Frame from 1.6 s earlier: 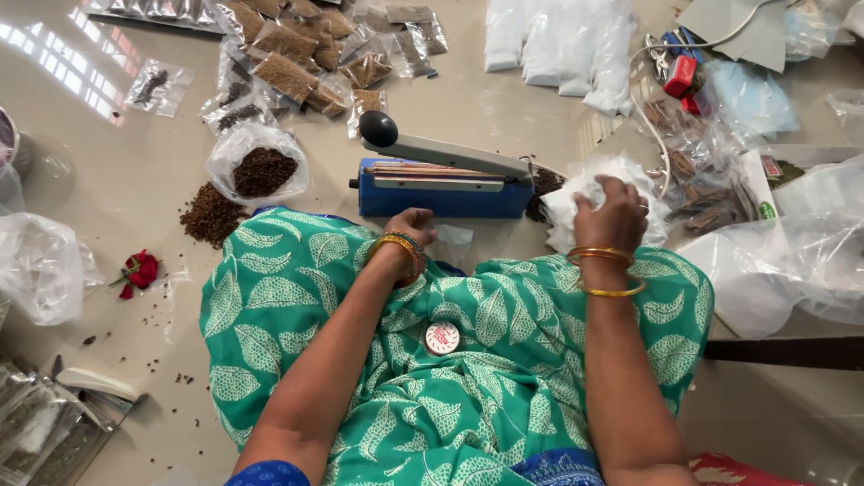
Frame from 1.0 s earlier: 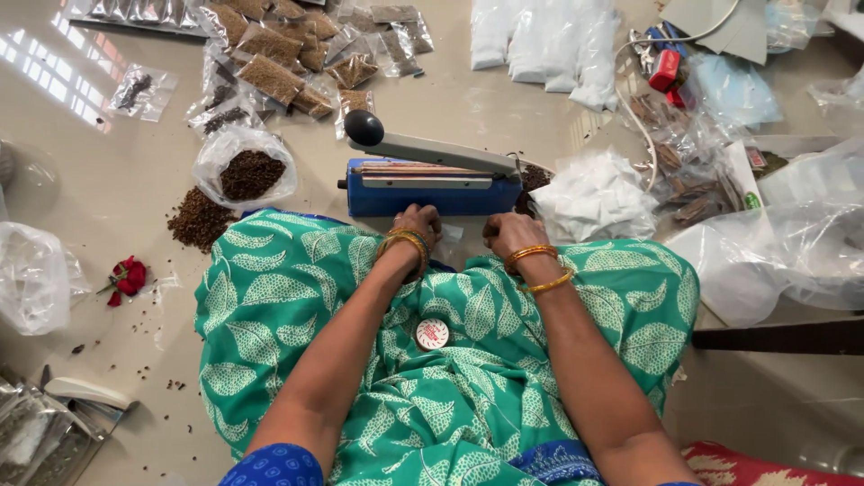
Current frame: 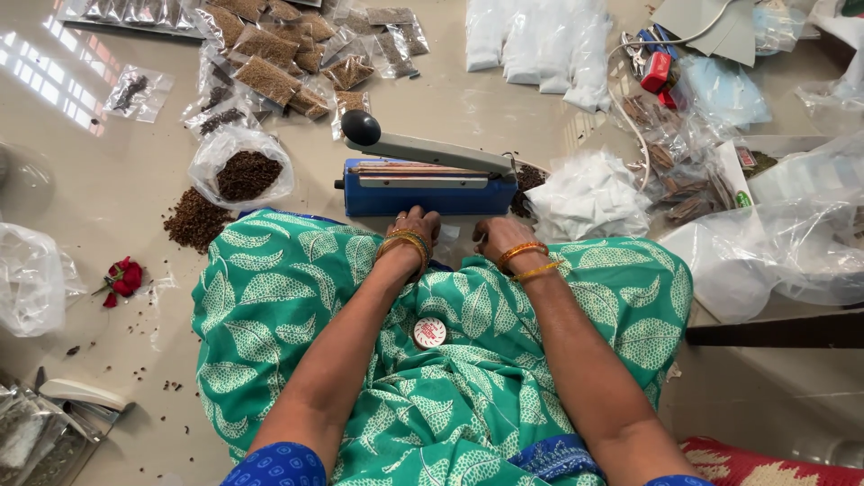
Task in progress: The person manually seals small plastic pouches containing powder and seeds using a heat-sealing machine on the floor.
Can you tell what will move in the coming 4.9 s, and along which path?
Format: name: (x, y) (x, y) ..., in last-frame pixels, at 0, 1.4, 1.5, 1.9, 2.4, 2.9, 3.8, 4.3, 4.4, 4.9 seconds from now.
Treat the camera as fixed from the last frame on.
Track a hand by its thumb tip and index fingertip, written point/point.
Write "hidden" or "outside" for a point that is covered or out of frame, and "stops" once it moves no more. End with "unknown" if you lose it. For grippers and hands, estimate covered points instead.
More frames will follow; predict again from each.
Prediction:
small clear pouch of white powder: (450, 240) (442, 211) (443, 208) (444, 207) (433, 208) (424, 224) (434, 226) (431, 217) (429, 214) (430, 204)
left hand: (433, 241)/(432, 232) (430, 202)/(441, 204) (435, 209)/(441, 202) (432, 209)/(432, 190) (403, 187)/(414, 195) (415, 191)/(417, 194) (426, 202)/(425, 206) (420, 196)/(422, 199) (412, 189)/(415, 196) (417, 186)/(414, 192)
right hand: (476, 249)/(478, 239) (462, 199)/(460, 202) (458, 207)/(457, 202) (464, 197)/(461, 200) (458, 202)/(457, 207) (447, 219)/(441, 206) (471, 204)/(450, 241) (449, 216)/(449, 200) (442, 217)/(441, 212) (443, 194)/(445, 200)

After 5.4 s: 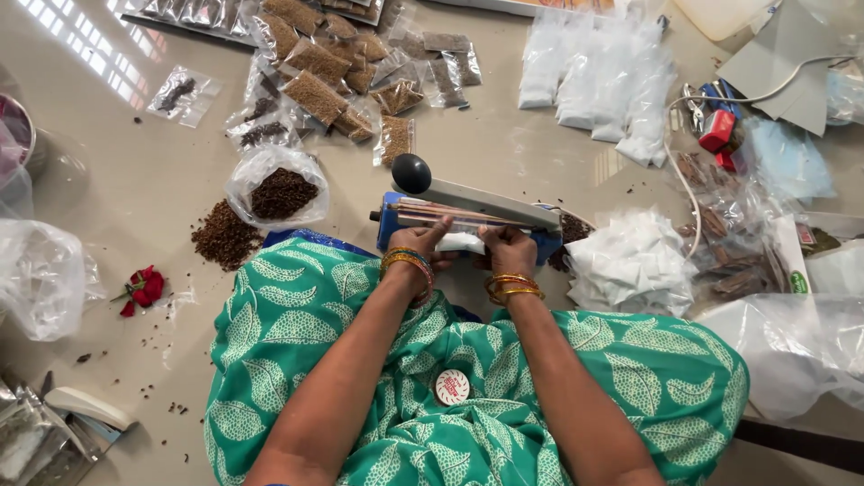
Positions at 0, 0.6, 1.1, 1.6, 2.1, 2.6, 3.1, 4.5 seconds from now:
blue heat sealer with grey lever: (470, 217) (470, 217) (470, 217) (470, 217) (462, 232) (470, 215) (460, 234) (462, 220)
left hand: (444, 213)/(446, 233) (438, 213)/(444, 229) (438, 214)/(445, 231) (453, 230)/(454, 239) (444, 238)/(451, 238) (449, 234)/(449, 231) (416, 230)/(431, 233) (422, 210)/(443, 234)
right hand: (482, 225)/(485, 233) (487, 220)/(487, 231) (481, 227)/(482, 233) (497, 220)/(494, 232) (332, 179)/(350, 136) (324, 172)/(359, 177) (336, 181)/(363, 157) (470, 248)/(487, 228)

